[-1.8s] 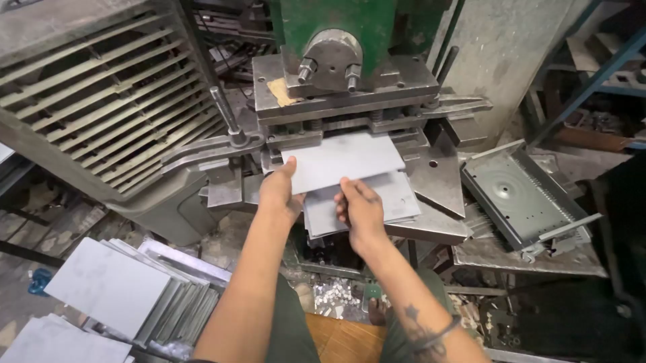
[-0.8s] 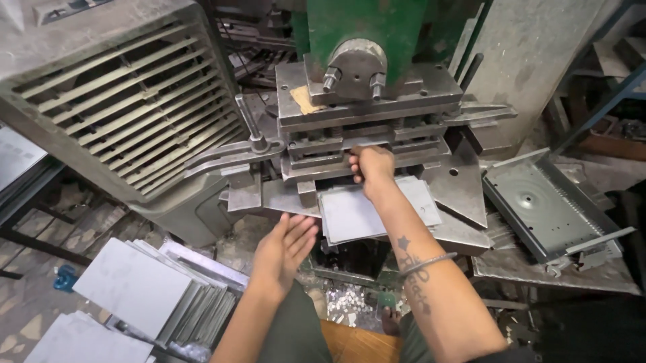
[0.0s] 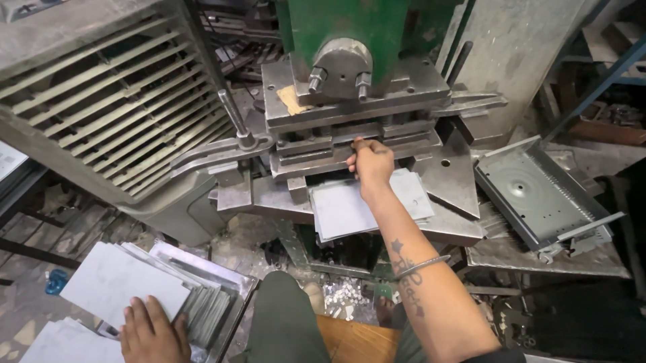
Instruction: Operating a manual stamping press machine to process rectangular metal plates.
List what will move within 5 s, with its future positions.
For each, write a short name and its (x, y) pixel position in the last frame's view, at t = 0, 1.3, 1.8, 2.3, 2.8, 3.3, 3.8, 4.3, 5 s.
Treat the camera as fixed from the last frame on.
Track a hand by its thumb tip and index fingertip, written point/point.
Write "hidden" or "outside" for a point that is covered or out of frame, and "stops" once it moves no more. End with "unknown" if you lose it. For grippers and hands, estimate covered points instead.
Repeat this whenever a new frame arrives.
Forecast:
gray rectangular metal plate: (355, 136) (376, 206) (376, 206) (376, 206) (376, 206) (376, 206) hidden hidden hidden
gray rectangular metal plate: (125, 287) (288, 195) (345, 147) (356, 138) (358, 138) (363, 149) (376, 207) stops
gray rectangular metal plate: hidden (123, 290) (123, 290) (123, 290) (123, 290) (132, 293) (180, 218) (353, 159) (352, 140)
left hand: (183, 319)/(150, 300) (240, 217)/(237, 216) (285, 185)/(300, 188) (250, 262)/(263, 254) (156, 284)/(122, 281) (182, 334)/(158, 319) (112, 260)/(133, 254) (294, 164)/(307, 170) (185, 272)/(202, 263)
right hand: (361, 139)/(352, 145) (360, 221)/(354, 218) (344, 154)/(340, 156) (360, 143)/(353, 145) (359, 144)/(351, 146) (360, 161)/(359, 161) (373, 225)/(367, 242) (357, 176)/(350, 179) (343, 148)/(336, 148)

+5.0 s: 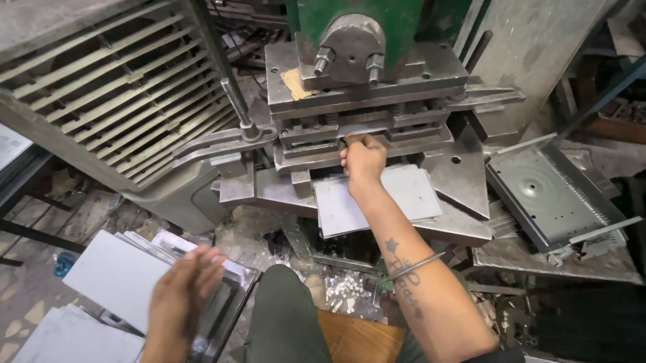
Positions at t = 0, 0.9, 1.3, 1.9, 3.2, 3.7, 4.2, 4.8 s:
gray rectangular metal plate: (363, 129) (367, 131) (367, 127) (380, 199) (378, 211) stops
gray rectangular metal plate: (121, 279) (121, 279) (121, 279) (138, 275) (371, 131) stops
left hand: (188, 259)/(205, 249) (160, 291)/(142, 281) (186, 300)/(151, 283) (180, 309)/(153, 291) (286, 204)/(302, 206) (239, 245)/(251, 239) (211, 240)/(220, 233) (191, 305)/(135, 285)
right hand: (353, 137)/(345, 138) (374, 145)/(371, 142) (364, 130)/(357, 131) (376, 224)/(367, 227) (349, 141)/(347, 141) (370, 134)/(364, 136) stops

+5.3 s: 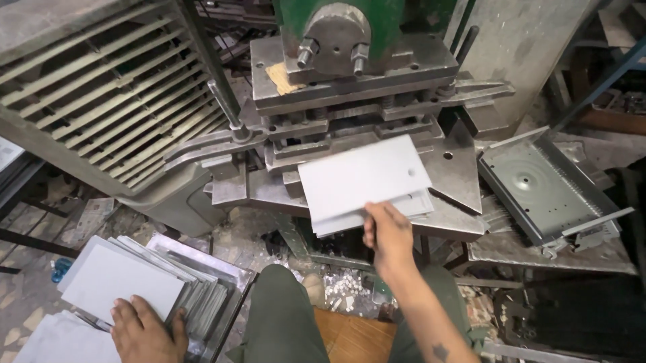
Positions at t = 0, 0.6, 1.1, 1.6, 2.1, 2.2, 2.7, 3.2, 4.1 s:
gray rectangular metal plate: (363, 177) (356, 199) stops
gray rectangular metal plate: (122, 281) (101, 249) (360, 155) (353, 123) stops
left hand: (181, 315)/(134, 299) (41, 290)/(29, 278) (304, 157)/(304, 159) (263, 249)/(273, 243) (282, 292)/(288, 286) (280, 293)/(286, 287) (277, 295)/(283, 288) stops
right hand: (370, 204)/(365, 210) (371, 233)/(361, 246) (362, 176)/(354, 183) (353, 132)/(347, 132) (339, 135)/(332, 141) (339, 134)/(331, 139) (341, 133)/(336, 136) (348, 131)/(339, 136) (348, 132)/(341, 136)

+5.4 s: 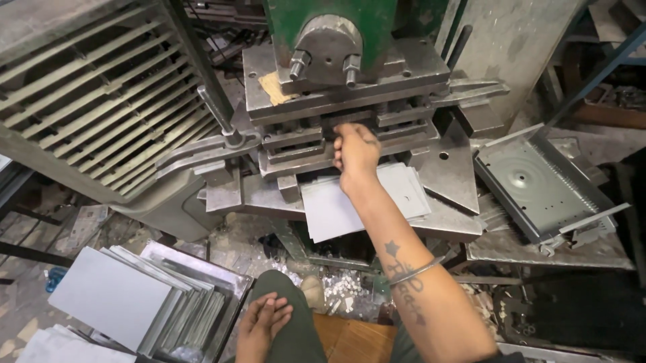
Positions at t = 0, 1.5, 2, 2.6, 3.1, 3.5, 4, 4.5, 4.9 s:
gray rectangular metal plate: (349, 122) (347, 129) (347, 129) (347, 128) (348, 129) (351, 138) (358, 198) (361, 197) (355, 203)
gray rectangular metal plate: (110, 297) (110, 297) (110, 297) (110, 297) (110, 297) (110, 297) (110, 297) (113, 297) (73, 290)
left hand: (267, 304)/(274, 298) (269, 303)/(275, 297) (269, 302)/(276, 295) (269, 301)/(276, 295) (268, 302)/(275, 294) (268, 302)/(275, 295) (248, 301)/(252, 288) (165, 335)/(142, 316) (68, 342)/(66, 328)
right hand: (344, 129)/(338, 127) (342, 140)/(335, 141) (357, 134)/(347, 137) (353, 133)/(343, 139) (355, 137)/(346, 138) (354, 149)/(348, 151) (361, 220)/(355, 235) stops

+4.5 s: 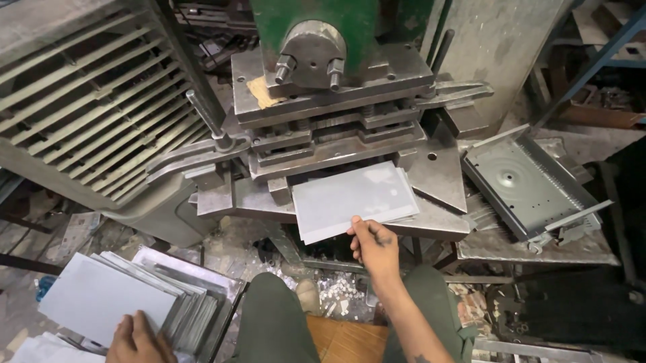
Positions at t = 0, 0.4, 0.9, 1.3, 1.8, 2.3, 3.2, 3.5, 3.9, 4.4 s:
gray rectangular metal plate: (107, 298) (67, 293) (346, 158) (337, 148) (337, 136) (333, 138) (341, 129) stops
left hand: (159, 337)/(136, 317) (61, 345)/(59, 330) (293, 165)/(295, 164) (287, 158)/(290, 161) (271, 285)/(281, 279) (263, 308)/(267, 299) (273, 302)/(276, 297) (273, 297)/(275, 291) stops
right hand: (357, 219)/(348, 236) (356, 222)/(348, 235) (354, 181)/(346, 181) (348, 158)/(341, 160) (330, 146)/(326, 149) (336, 147)/(333, 149) (331, 141)/(325, 143) (347, 134)/(340, 134) (346, 138)/(338, 140) (343, 139)/(336, 139)

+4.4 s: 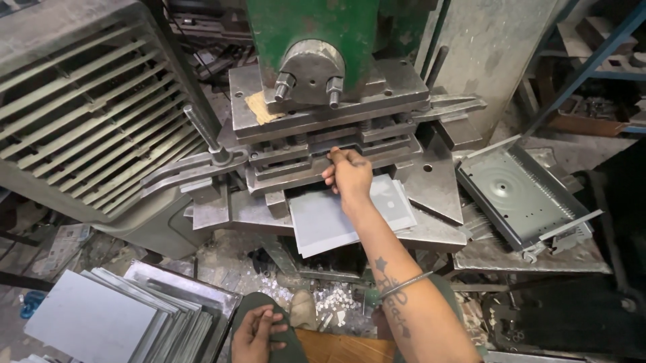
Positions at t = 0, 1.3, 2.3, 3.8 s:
gray rectangular metal plate: (335, 144) (333, 164) (344, 226) (344, 226)
gray rectangular metal plate: (90, 320) (90, 320) (92, 316) (345, 177)
left hand: (268, 315)/(271, 309) (265, 315)/(268, 307) (143, 352)/(130, 339) (299, 180)/(301, 179)
right hand: (335, 154)/(328, 154) (334, 172)/(331, 177) (347, 257)/(338, 269) (345, 194)/(342, 206)

